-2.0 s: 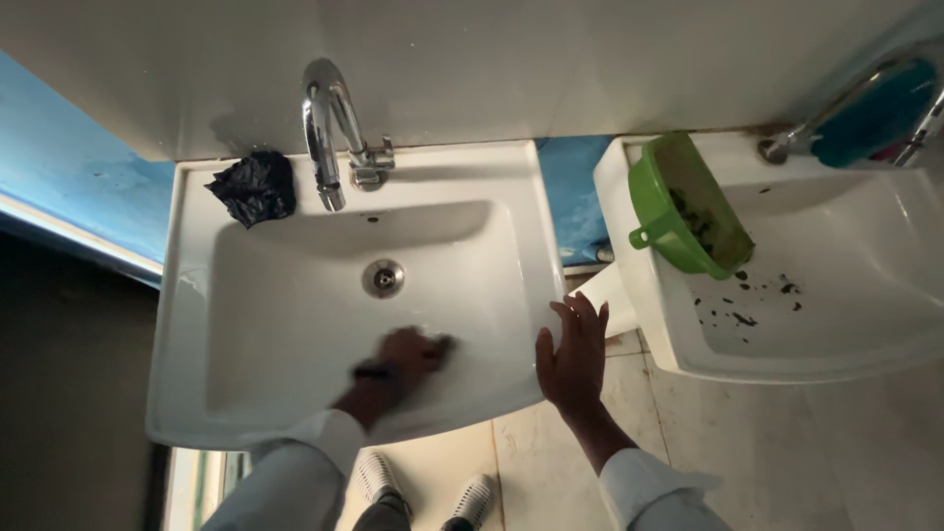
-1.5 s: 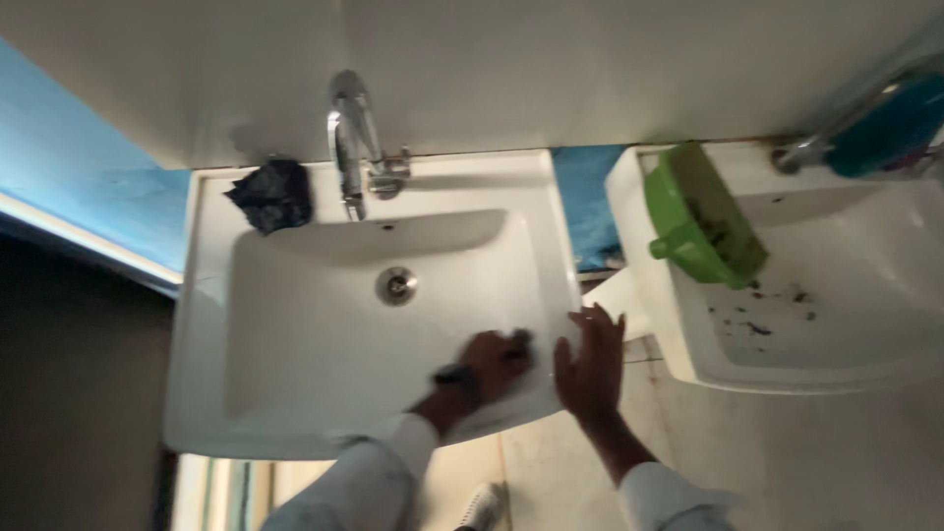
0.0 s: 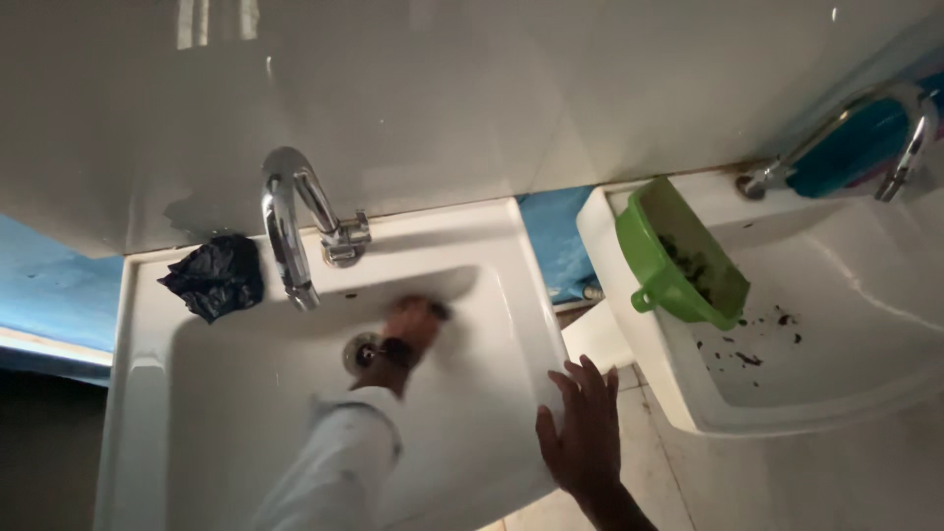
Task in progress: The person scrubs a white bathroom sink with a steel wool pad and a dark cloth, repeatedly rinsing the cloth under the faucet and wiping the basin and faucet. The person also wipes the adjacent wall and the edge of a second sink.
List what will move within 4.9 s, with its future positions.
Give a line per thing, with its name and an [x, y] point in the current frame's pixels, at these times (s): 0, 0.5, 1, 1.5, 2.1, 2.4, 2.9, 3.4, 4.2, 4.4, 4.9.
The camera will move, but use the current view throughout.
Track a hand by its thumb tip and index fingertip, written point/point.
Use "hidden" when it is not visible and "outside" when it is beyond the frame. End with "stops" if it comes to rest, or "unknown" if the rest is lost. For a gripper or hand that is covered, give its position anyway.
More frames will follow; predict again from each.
steel wool pad: [438, 310] [369, 374] [467, 435] [285, 357] [407, 299] [475, 319] [301, 442] [182, 434] [185, 351] [183, 288] [164, 334]
left hand: [432, 312]/[433, 308] [354, 391]/[368, 377] [455, 449]/[442, 456] [269, 361]/[275, 353] [405, 301]/[414, 295] [455, 341]/[466, 333] [297, 450]/[293, 447] [164, 459]/[165, 436] [164, 365]/[169, 354] [169, 307]/[172, 293] [149, 352]/[149, 344]

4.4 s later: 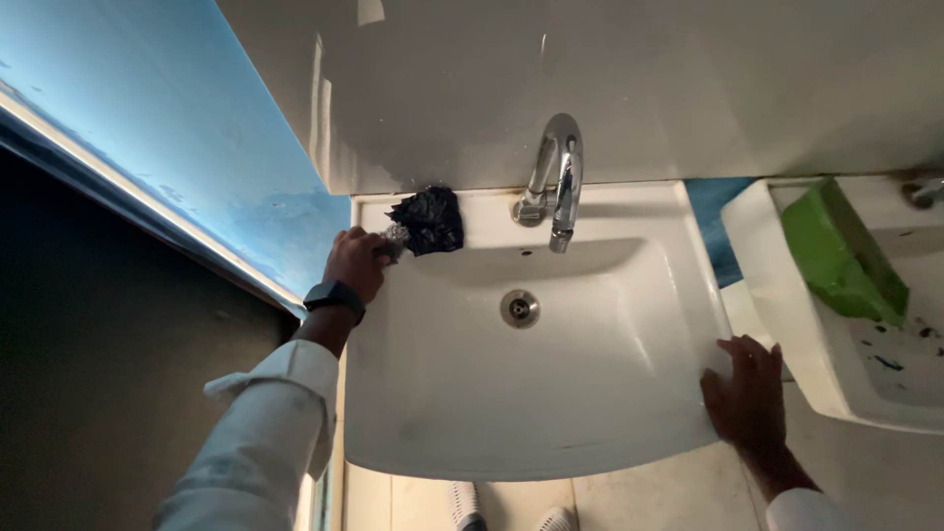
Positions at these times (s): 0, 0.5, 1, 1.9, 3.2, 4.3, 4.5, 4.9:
steel wool pad: [392, 240] [376, 278] [350, 199] [339, 201] [341, 248] [404, 423] [507, 444] [600, 455]
left hand: [381, 255]/[384, 243] [364, 291]/[364, 284] [362, 215]/[350, 213] [358, 203]/[341, 208] [362, 257]/[345, 265] [418, 444]/[406, 441] [512, 476]/[513, 466] [581, 472]/[604, 457]

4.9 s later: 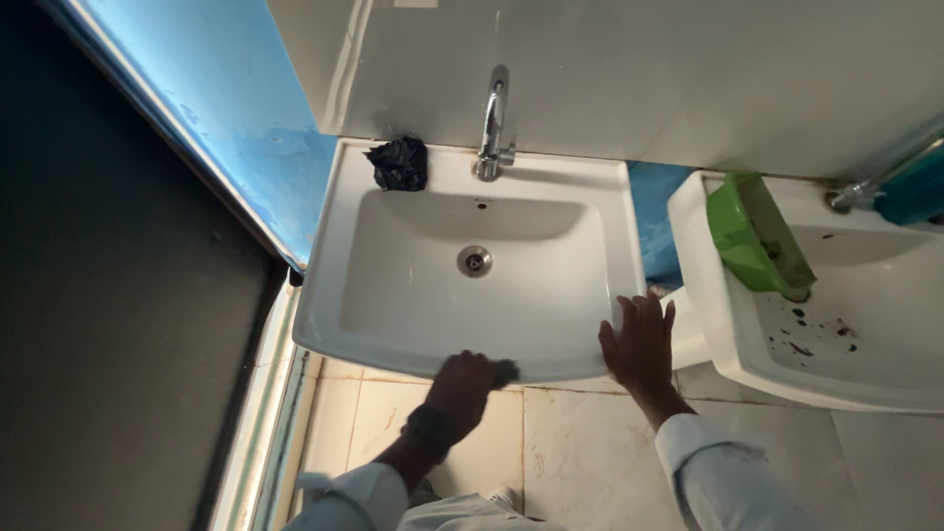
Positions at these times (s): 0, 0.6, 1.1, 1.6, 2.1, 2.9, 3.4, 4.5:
steel wool pad: [503, 372] [345, 343] [503, 374] [582, 377] [466, 393] [524, 376] [583, 378] [524, 366]
left hand: [484, 384]/[506, 374] [334, 356]/[334, 346] [491, 388]/[495, 372] [395, 346]/[387, 326] [385, 322]/[375, 335] [380, 324]/[372, 327] [383, 324]/[370, 335] [385, 317]/[375, 324]
right hand: [602, 324]/[622, 297] [599, 326]/[618, 299] [521, 377]/[529, 348] [602, 385]/[582, 365] [468, 392]/[468, 370] [523, 393]/[518, 360] [575, 391]/[573, 368] [525, 393]/[522, 356]

